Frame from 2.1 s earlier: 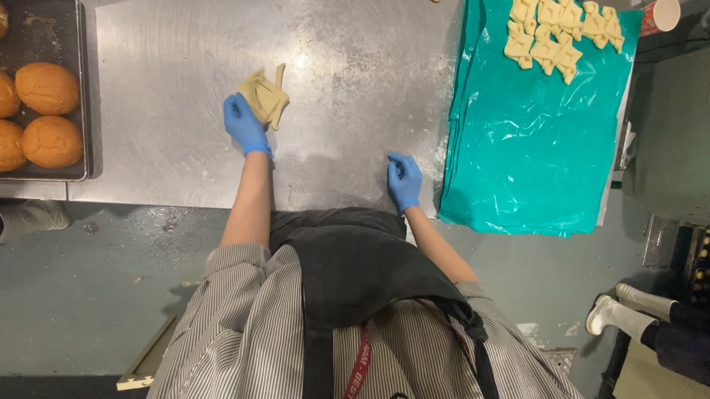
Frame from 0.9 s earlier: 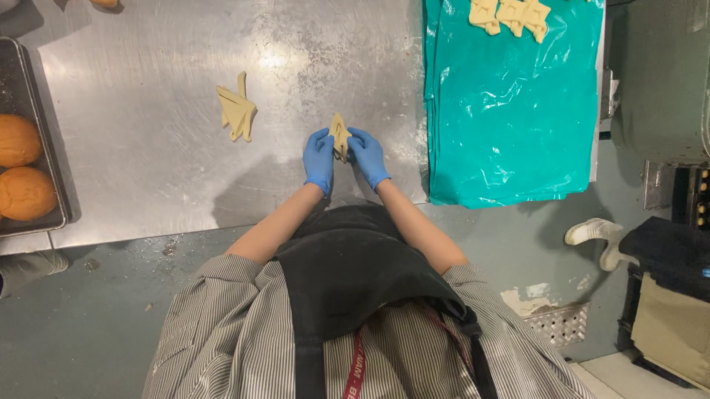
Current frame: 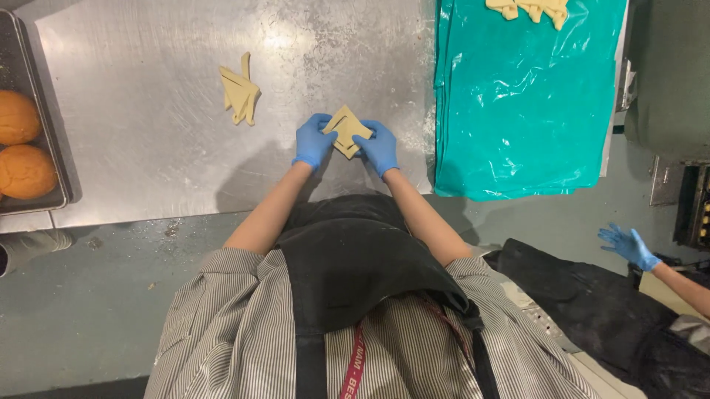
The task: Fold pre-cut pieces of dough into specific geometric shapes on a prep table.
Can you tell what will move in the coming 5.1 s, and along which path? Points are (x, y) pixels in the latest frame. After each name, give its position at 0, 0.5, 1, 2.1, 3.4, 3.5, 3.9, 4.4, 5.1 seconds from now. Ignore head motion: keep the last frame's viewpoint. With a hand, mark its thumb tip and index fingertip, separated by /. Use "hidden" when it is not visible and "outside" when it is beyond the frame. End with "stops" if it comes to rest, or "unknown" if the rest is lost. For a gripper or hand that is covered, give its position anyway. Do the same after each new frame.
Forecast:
slit pastry dough piece: (346, 131) (344, 131) (341, 129) (345, 133) (340, 140) (341, 140) (333, 139) (349, 143) (344, 146)
left hand: (336, 131)/(331, 117) (346, 166)/(342, 155) (347, 149)/(340, 145) (342, 141)/(341, 131) (334, 163)/(337, 152) (333, 165)/(338, 154) (335, 169)/(340, 156) (339, 148)/(339, 135) (336, 143)/(337, 137)
right hand: (354, 134)/(357, 122) (351, 161)/(350, 151) (349, 143)/(351, 139) (348, 123)/(351, 112) (347, 164)/(342, 152) (348, 167)/(343, 153) (344, 151)/(341, 131) (342, 153)/(358, 121) (351, 161)/(363, 126)

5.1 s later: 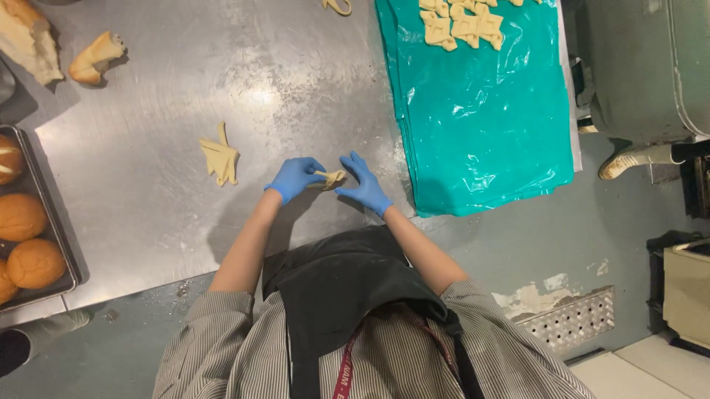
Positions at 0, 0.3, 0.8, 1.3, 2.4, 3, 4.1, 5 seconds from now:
slit pastry dough piece: (330, 178) (342, 156) (450, 78) outside (509, 3) stops
slit pastry dough piece: (217, 154) (217, 154) (217, 154) (217, 154) (217, 154) (218, 132) (220, 141) (220, 140)
left hand: (321, 177)/(322, 172) (330, 157)/(333, 152) (396, 113)/(388, 99) (374, 131)/(366, 123) (335, 138)/(334, 127) (232, 147)/(226, 139) (224, 141)/(207, 134) (229, 137)/(225, 131)
right hand: (338, 191)/(343, 157) (353, 170)/(347, 167) (456, 87)/(445, 79) outside (364, 153)/(361, 141) (358, 158)/(357, 149) (361, 150)/(359, 145) (361, 150)/(360, 147)

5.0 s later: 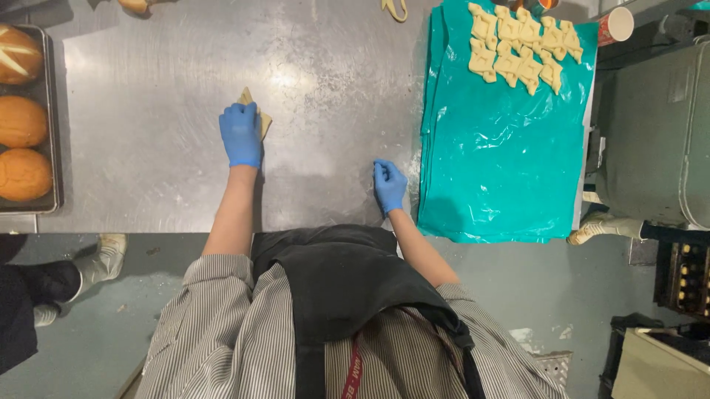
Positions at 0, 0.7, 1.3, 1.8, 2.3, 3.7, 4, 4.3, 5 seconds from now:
slit pastry dough piece: (246, 111) (354, 154) (357, 149) (352, 154) (352, 160) (360, 167) (359, 164) stops
left hand: (257, 111)/(255, 104) (350, 153)/(345, 145) (356, 152)/(353, 149) (342, 145)/(346, 146) (341, 159)/(333, 150) (347, 183)/(351, 175) (352, 189)/(351, 182) (353, 188)/(354, 181) (355, 184)/(356, 175)
right hand: (377, 163)/(377, 160) (369, 159)/(358, 156) (361, 157)/(356, 159) (362, 157)/(359, 155) (366, 165)/(371, 156) (364, 187)/(361, 180) (362, 186)/(358, 178) (364, 190)/(361, 173) (357, 183)/(359, 175)

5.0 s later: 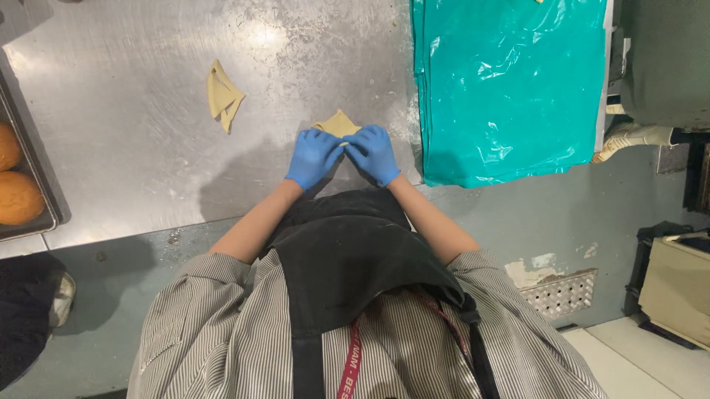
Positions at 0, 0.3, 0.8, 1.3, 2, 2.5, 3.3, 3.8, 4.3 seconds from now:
slit pastry dough piece: (338, 126) (339, 137) (343, 139) (346, 139) (348, 142) (348, 139) (480, 71) outside outside
left hand: (342, 152)/(341, 142) (337, 124)/(335, 120) (339, 136)/(338, 120) (345, 157)/(341, 120) (338, 131)/(342, 117) (338, 128)/(340, 120) (452, 75)/(447, 65) (420, 71)/(416, 61) (415, 72)/(411, 60)
right hand: (345, 150)/(344, 141) (341, 128)/(343, 122) (347, 131)/(347, 123) (345, 151)/(347, 123) (346, 170)/(342, 150) (359, 157)/(363, 142) (484, 74)/(471, 64) outside outside

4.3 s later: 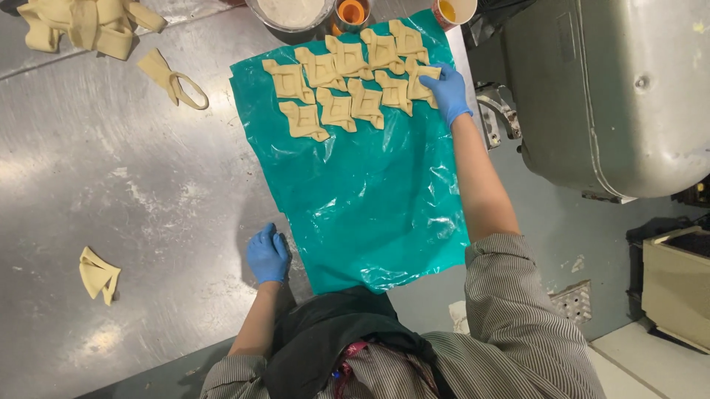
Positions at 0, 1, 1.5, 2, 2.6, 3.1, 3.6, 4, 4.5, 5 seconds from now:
slit pastry dough piece: (423, 83) (334, 186) stops
slit pastry dough piece: (99, 275) (99, 275) (111, 256) (108, 258) (109, 258) (242, 250) (239, 251) (238, 255) (228, 269) (223, 271)
left hand: (278, 234)/(271, 224) (152, 278)/(134, 277) (127, 282)/(113, 276) (110, 281)/(108, 281) (89, 279)/(65, 280) (216, 264)/(218, 256) (217, 264)/(210, 255) (217, 260)/(211, 256) (208, 302)/(206, 298) (212, 310)/(209, 302)
right hand: (421, 78)/(426, 66) (247, 291)/(236, 276) (241, 292)/(232, 277) (240, 296)/(231, 281) (239, 293)/(230, 280) (239, 257)/(237, 242) (235, 261)/(229, 244) (224, 259)/(216, 242) (228, 293)/(219, 290) (230, 301)/(217, 295)

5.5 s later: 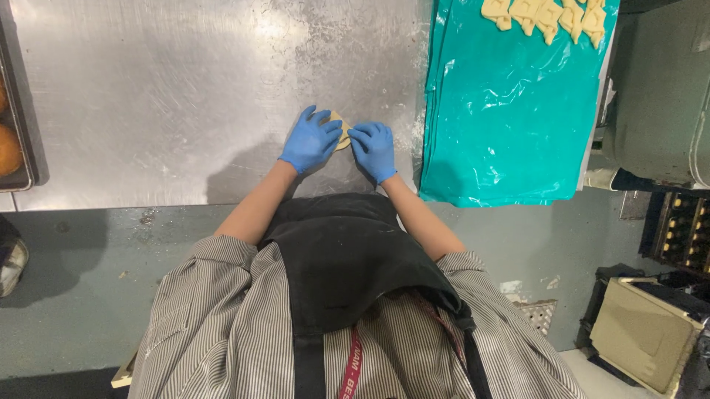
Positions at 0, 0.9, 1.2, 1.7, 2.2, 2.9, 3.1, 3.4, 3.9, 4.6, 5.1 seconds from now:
slit pastry dough piece: (339, 131) (337, 129) (339, 128) (338, 128) (338, 129) (339, 139) (337, 138) (338, 137) (342, 139) (343, 143) (449, 102)
left hand: (337, 142)/(337, 132) (334, 153)/(333, 142) (334, 155)/(329, 145) (337, 154)/(331, 150) (338, 156)/(333, 151) (334, 128)/(332, 125) (341, 154)/(333, 123) (340, 156)/(337, 122) (343, 156)/(341, 125) (342, 138)/(342, 130) (449, 97)/(445, 90)
right hand: (352, 140)/(350, 132) (344, 157)/(339, 144) (343, 157)/(339, 143) (343, 155)/(343, 148) (342, 156)/(344, 147) (341, 128)/(341, 120) (346, 138)/(344, 122) (339, 147)/(340, 121) (345, 165)/(346, 142) (373, 163)/(383, 141) (454, 105)/(451, 95)

